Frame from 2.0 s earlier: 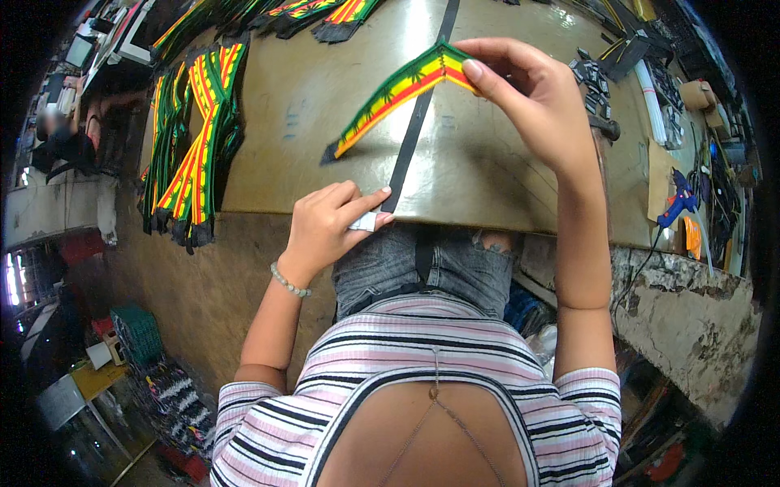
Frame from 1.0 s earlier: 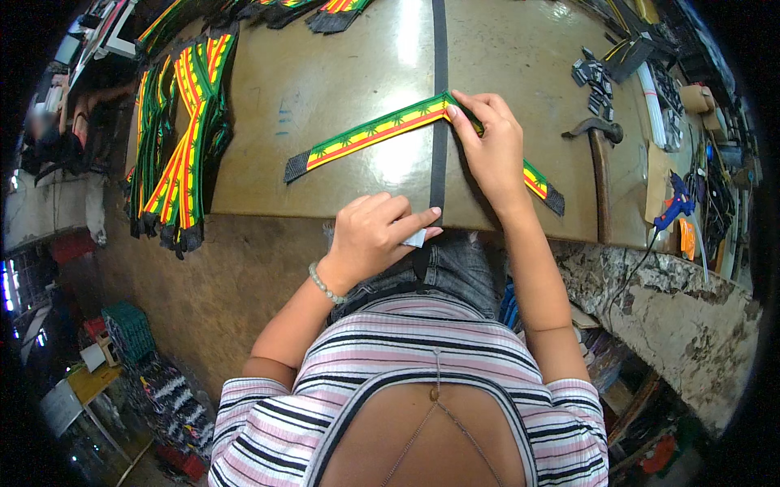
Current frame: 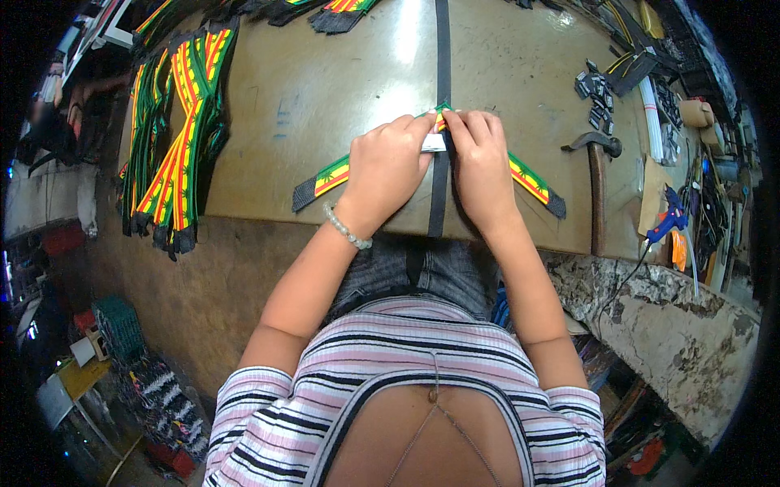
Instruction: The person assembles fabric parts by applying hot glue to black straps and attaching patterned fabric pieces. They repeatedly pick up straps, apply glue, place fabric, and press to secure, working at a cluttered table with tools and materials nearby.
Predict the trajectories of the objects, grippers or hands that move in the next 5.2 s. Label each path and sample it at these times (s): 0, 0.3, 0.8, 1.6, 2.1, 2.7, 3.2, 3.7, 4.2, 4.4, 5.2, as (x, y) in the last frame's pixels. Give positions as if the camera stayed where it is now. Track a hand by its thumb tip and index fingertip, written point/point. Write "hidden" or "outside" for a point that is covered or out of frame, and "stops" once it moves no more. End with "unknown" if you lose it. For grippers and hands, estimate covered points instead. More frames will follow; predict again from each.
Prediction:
V-shaped green, yellow and red patterned strap with black backing: (441, 119) (444, 123) (447, 141) (448, 140) (447, 139) (442, 142) (445, 142) (446, 163) (445, 162) (442, 163) (446, 158)
long black webbing strip: (444, 97) (444, 97) (444, 97) (444, 97) (444, 97) (444, 97) (444, 97) (444, 97) (444, 97) (444, 97) (465, 147)
blue hot glue gun: (670, 218) (670, 218) (673, 175) (518, 140) (511, 179) (670, 215) stops
small stack of white and black labels: (433, 142) (424, 146) (426, 160) (428, 164) (427, 162) (418, 168) (420, 167) (422, 189) (411, 208) (395, 249) (417, 171)
small folded black tag: hidden hidden hidden hidden hidden hidden (579, 82) (500, 176) (452, 165) (451, 163) (455, 168)
left hand: (424, 145)/(432, 121) (423, 150)/(433, 126) (423, 168)/(434, 135) (424, 169)/(435, 135) (423, 164)/(433, 134) (421, 162)/(429, 137) (425, 159)/(431, 138) (427, 180)/(434, 157) (422, 203)/(431, 173) (405, 250)/(420, 221) (437, 177)/(426, 161)
right hand: (453, 140)/(450, 112) (550, 160)/(551, 141) (663, 174)/(664, 177) (511, 150)/(533, 123) (502, 191)/(527, 158) (659, 217)/(663, 237) (580, 88)/(581, 80) (512, 170)/(504, 160) (458, 168)/(461, 159) (456, 164)/(459, 155) (461, 170)/(465, 156)

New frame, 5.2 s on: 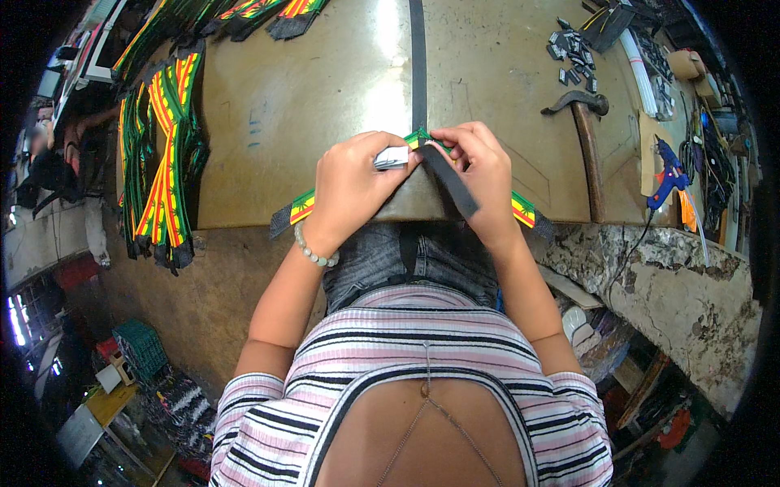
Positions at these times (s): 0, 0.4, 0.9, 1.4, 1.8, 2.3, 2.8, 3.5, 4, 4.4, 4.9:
V-shaped green, yellow and red patterned strap with black backing: (418, 140) (422, 147) (421, 147) (422, 147) (426, 149) (427, 149) (429, 148) (409, 151) (500, 94) (457, 108) (428, 129)
long black webbing strip: (420, 124) (424, 109) (418, 104) (416, 106) (415, 107) (421, 110) (422, 91) (415, 92) (470, 42) (488, 87) (421, 103)
claw hammer with wooden handle: (587, 140) (587, 140) (587, 140) (587, 140) (587, 140) (587, 140) (581, 126) (460, 181) (576, 97) (577, 115) (577, 115)
small stack of white and black labels: (391, 157) (395, 147) (396, 150) (395, 147) (396, 144) (397, 150) (415, 157) (388, 178) (453, 123) (461, 135) (410, 122)
left hand: (412, 161)/(399, 146) (422, 157)/(397, 134) (425, 156)/(401, 138) (426, 156)/(399, 136) (424, 155)/(402, 133) (427, 158)/(406, 136) (421, 160)/(421, 131) (391, 177)/(389, 156) (444, 138)/(434, 115) (458, 144)/(436, 119) (409, 134)/(399, 120)
right hand: (434, 150)/(437, 135) (423, 133)/(414, 106) (440, 145)/(437, 126) (436, 153)/(434, 135) (421, 120)/(420, 102) (429, 109)/(424, 103) (562, 131)/(582, 120) (454, 190)/(470, 181) (585, 103)/(565, 93) (477, 102)/(477, 107) (452, 122)/(427, 85)

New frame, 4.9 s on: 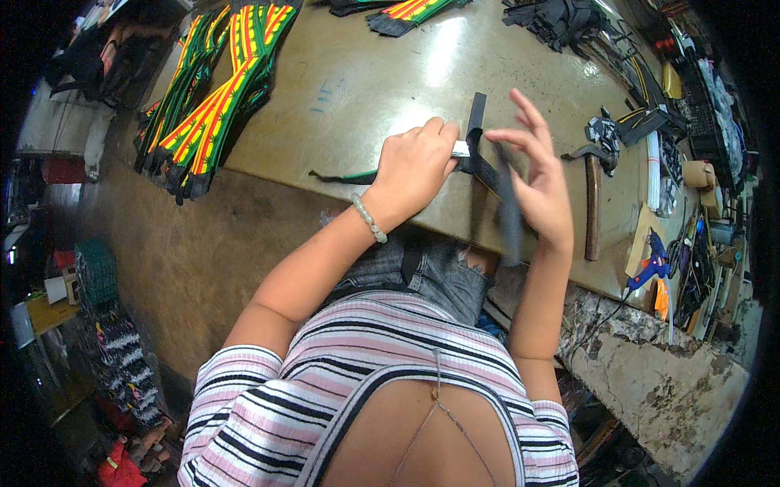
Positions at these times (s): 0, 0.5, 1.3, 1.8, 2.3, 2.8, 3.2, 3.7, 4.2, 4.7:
long black webbing strip: (477, 136) (464, 187) (458, 180) (459, 173) stops
blue hot glue gun: (654, 263) (654, 263) (657, 262) (531, 160) (515, 186) (661, 247) (648, 261) stops
small stack of white and black labels: (459, 149) (462, 156) (459, 153) (433, 177) (435, 176) (393, 152) (396, 136) (391, 148) (386, 162) (381, 178)
left hand: (454, 158)/(450, 144) (453, 158)/(469, 143) (452, 154)/(469, 134) (431, 179)/(447, 159) (431, 180)/(448, 157) (414, 153)/(417, 128) (413, 147)/(407, 129) (429, 153)/(430, 130) (425, 142)/(424, 112) (380, 154)/(387, 121)
right hand: (498, 161)/(491, 123) (476, 188)/(470, 166) (654, 259)/(655, 272) (529, 171)/(547, 155) (510, 199)/(535, 173) (651, 237)/(647, 247) (589, 212)/(584, 220) (543, 175)/(541, 192) (560, 198)/(556, 210) (672, 395)/(698, 387)

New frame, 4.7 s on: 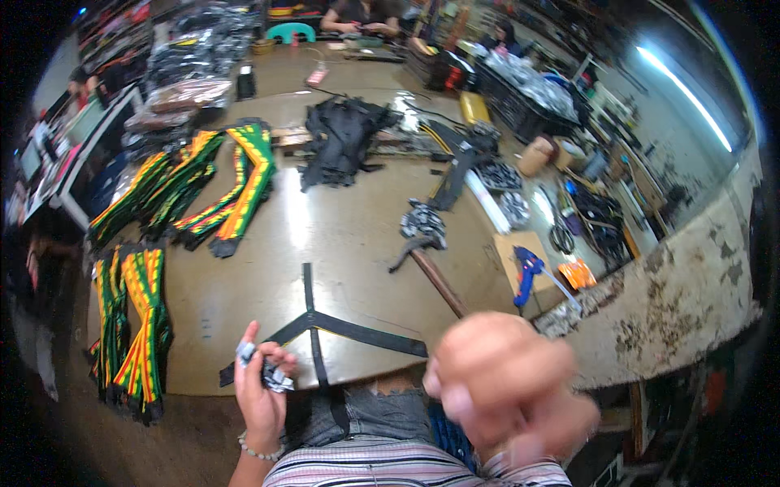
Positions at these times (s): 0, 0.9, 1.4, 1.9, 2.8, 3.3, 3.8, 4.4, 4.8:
small stack of white and black labels: (266, 369) (284, 376) (284, 361) (302, 337) (280, 295) (288, 298) (275, 306) (248, 305) (542, 442)
black and white woven label: hidden hidden hidden hidden (308, 283) (309, 311) (291, 343) (320, 353) (339, 359)
left hand: (254, 354)/(251, 327) (283, 358)/(286, 330) (281, 341)/(298, 327) (303, 314)/(321, 304) (301, 285)/(298, 290) (300, 291)/(303, 277) (275, 292)/(287, 284) (241, 281)/(243, 264) (459, 448)/(477, 415)
right hand: (457, 415)/(463, 401) outside (393, 292)/(379, 288) (314, 332)/(317, 328) (317, 279)/(318, 273) (312, 309)/(311, 306) (297, 341)/(292, 336) (308, 417)/(313, 422) (377, 353)/(374, 342)

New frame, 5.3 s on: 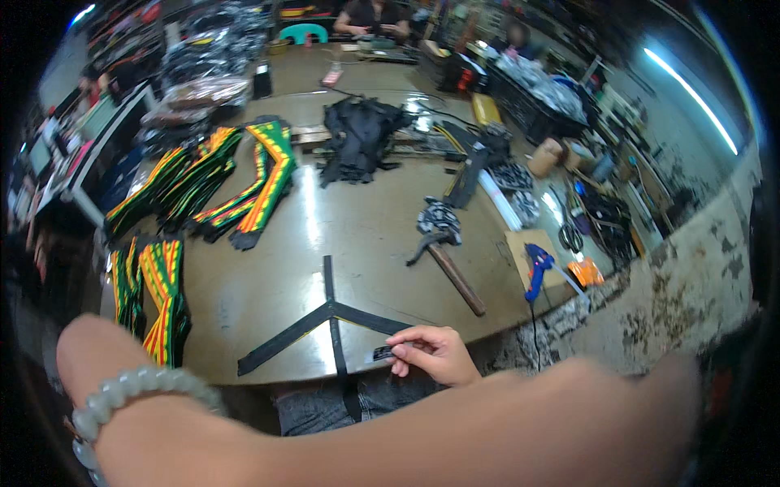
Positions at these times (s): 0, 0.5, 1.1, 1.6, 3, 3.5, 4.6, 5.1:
small stack of white and black labels: (608, 403) (649, 408) hidden (64, 400) (316, 353) (296, 350) (255, 307) (273, 310)
black and white woven label: (383, 353) (368, 354) (351, 355) (359, 355) (349, 348) (321, 338) (285, 284) (307, 290)
left hand: outside/(548, 452) outside/(521, 447) unknown
right hand: (396, 350)/(386, 342) (386, 347)/(378, 338) (368, 353)/(359, 346) (374, 355)/(365, 348) (348, 340)/(343, 336) (329, 338)/(317, 323) (416, 276)/(402, 259) (317, 296)/(314, 287)

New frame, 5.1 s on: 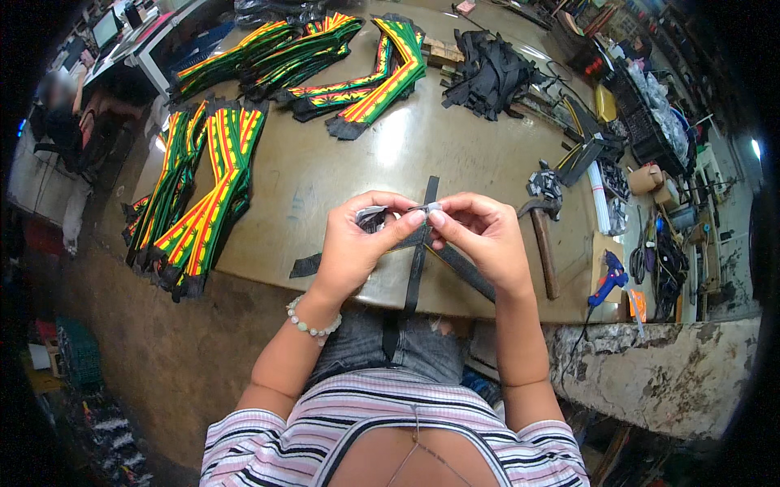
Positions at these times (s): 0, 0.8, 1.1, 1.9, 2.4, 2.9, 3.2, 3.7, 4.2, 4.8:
V-shaped green, yellow and red patterned strap with black backing: (423, 237) (423, 237) (423, 237) (425, 236) (426, 236) (428, 236) (421, 237) (421, 235) (423, 243) (618, 124)
long black webbing strip: (419, 254) (419, 254) (419, 254) (436, 249) (442, 243) (433, 193) (429, 187) (429, 187) (425, 199) (604, 85)
claw hammer with wooden handle: (544, 239) (544, 239) (544, 239) (544, 239) (544, 239) (537, 234) (539, 229) (462, 241) (535, 236) (535, 236)
small stack of white and black labels: (372, 218) (400, 236) (396, 232) (403, 235) (412, 234) (427, 241) (394, 243) (395, 248) (384, 258) (378, 271)
black and white woven label: (428, 209) (419, 235) (417, 234) (420, 231) (416, 233) (411, 235) (409, 236) (409, 236) (408, 242) (619, 116)
left hand: (415, 217)/(413, 209) (413, 237)/(403, 233) (412, 234)/(399, 232) (410, 238)/(410, 228) (424, 239)/(413, 227) (422, 247)/(424, 223) (396, 249)/(399, 224) (396, 253)/(392, 232) (399, 255)/(390, 238) (391, 261)/(395, 249)
right hand: (433, 219)/(428, 208) (425, 235)/(430, 237) (423, 234)/(434, 235) (439, 232)/(435, 219) (439, 219)/(430, 213) (529, 221)/(547, 214) (525, 237)/(521, 252) (467, 254)/(473, 266) (442, 247)/(445, 242) (617, 123)/(620, 130)

